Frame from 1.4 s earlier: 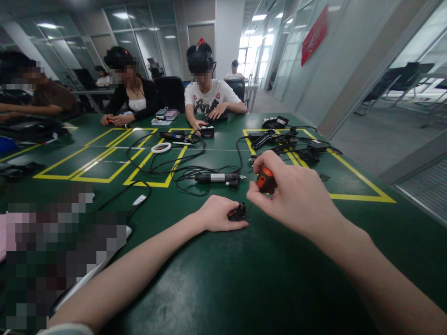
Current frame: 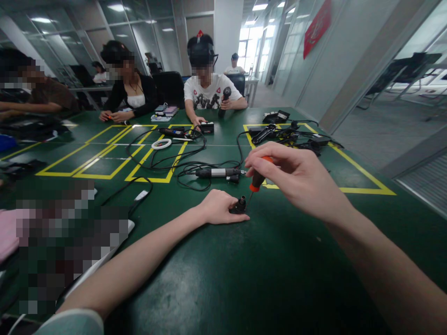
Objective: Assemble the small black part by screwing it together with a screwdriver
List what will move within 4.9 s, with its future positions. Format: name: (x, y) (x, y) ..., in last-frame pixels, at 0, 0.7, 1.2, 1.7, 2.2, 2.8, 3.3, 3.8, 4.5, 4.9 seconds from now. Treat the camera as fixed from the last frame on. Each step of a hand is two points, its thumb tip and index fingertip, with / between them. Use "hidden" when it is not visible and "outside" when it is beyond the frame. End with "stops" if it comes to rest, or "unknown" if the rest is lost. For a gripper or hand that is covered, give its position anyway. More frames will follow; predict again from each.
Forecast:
orange and black screwdriver: (258, 178) (259, 173) (265, 171) (269, 169) (270, 172) (268, 169) (266, 169) (266, 169) (265, 172) (267, 169)
right hand: (247, 162)/(246, 170) (263, 150)/(250, 159) (268, 138)/(268, 166) (268, 142)/(270, 170) (268, 149)/(270, 175) (268, 147)/(264, 170) (271, 139)/(259, 168) (271, 138)/(259, 167) (270, 148)/(264, 165) (278, 143)/(263, 165)

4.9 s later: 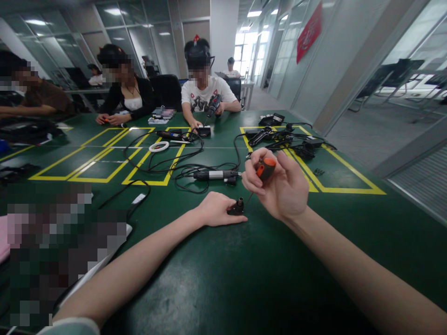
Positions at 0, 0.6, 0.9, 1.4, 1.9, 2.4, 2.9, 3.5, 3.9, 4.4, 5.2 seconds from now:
right hand: (273, 147)/(259, 167) (268, 151)/(257, 163) (274, 141)/(254, 171) (272, 144)/(252, 168) (275, 144)/(256, 166) (274, 146)/(256, 167) (275, 147)/(255, 167) (277, 147)/(257, 168) (284, 140)/(257, 172) (281, 139)/(256, 173) (271, 147)/(255, 171)

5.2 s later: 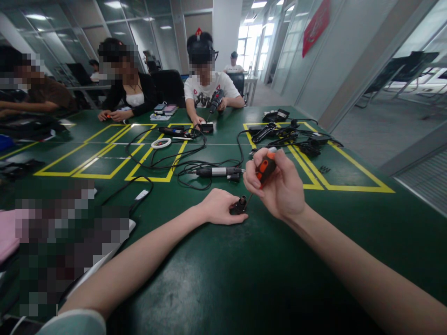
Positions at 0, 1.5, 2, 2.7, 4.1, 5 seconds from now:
left hand: (247, 217)/(228, 213) (244, 218)/(230, 213) (245, 218)/(230, 213) (245, 218)/(231, 213) (243, 218)/(233, 212) (256, 178)/(278, 148)
right hand: (278, 142)/(260, 167) (269, 149)/(256, 167) (270, 150)/(257, 169) (277, 140)/(255, 176) (277, 143)/(257, 172) (261, 152)/(247, 178)

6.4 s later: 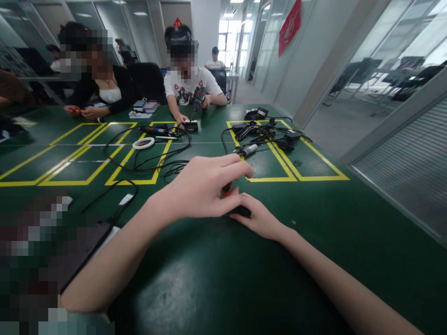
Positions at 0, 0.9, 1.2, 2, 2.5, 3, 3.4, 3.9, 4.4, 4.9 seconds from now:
orange and black screwdriver: (227, 189) (228, 175) (222, 177) (215, 188) (220, 182) (220, 177) (227, 171) (231, 184) (227, 187) (225, 179)
left hand: (238, 188)/(245, 184) (241, 177)/(256, 165) (247, 180)/(255, 168) (247, 188)/(248, 181) (250, 188)/(251, 173) (235, 176)/(240, 171) (242, 177)/(250, 171) (240, 180)/(270, 172) (241, 183)/(259, 180) (248, 179)/(247, 167)
right hand: (231, 215)/(225, 207) (232, 211)/(228, 205) (233, 211)/(230, 209) stops

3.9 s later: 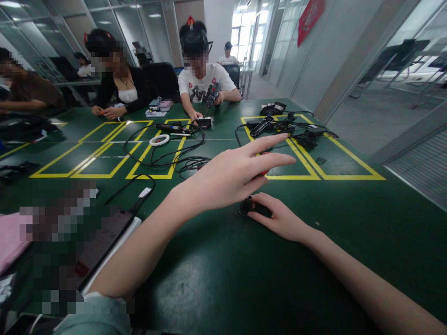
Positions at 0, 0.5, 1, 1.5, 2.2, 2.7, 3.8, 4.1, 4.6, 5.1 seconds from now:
orange and black screwdriver: (261, 174) (255, 177) (248, 171) (248, 174) (241, 167) (227, 203) stops
small black part: (253, 207) (257, 210) (253, 207) (253, 207) (253, 205) (266, 208) (266, 212) (259, 203) (260, 204) (247, 209)
left hand: (260, 174)/(295, 166) (261, 178)/(281, 175) (267, 174)/(267, 161) (265, 166)/(273, 153) (252, 148)/(253, 137) (231, 210)/(237, 195) (251, 221)/(249, 216) (252, 208)/(251, 205) (238, 191)/(230, 186) (228, 198)/(226, 189)
right hand: (248, 211)/(245, 208) (248, 212)/(245, 207) (247, 212)/(246, 208) (247, 212)/(247, 207) (249, 210)/(245, 208) (262, 199)/(254, 199) (262, 194)/(265, 211) (257, 200)/(257, 198) (253, 214)/(253, 201) (241, 221)/(242, 205)

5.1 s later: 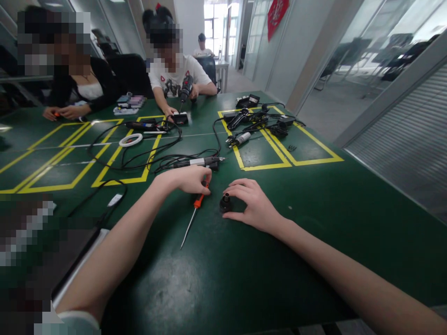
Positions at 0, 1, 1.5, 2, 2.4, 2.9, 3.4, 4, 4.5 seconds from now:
small black part: (227, 204) (226, 206) (227, 205) (228, 206) (229, 207) stops
left hand: (208, 195)/(206, 186) (216, 167)/(202, 164) (219, 165)/(204, 163) (228, 171)/(239, 160) (220, 176)/(245, 171) (229, 179)/(258, 158) (223, 164)/(244, 161) (239, 168)/(244, 171) (231, 165)/(251, 158)

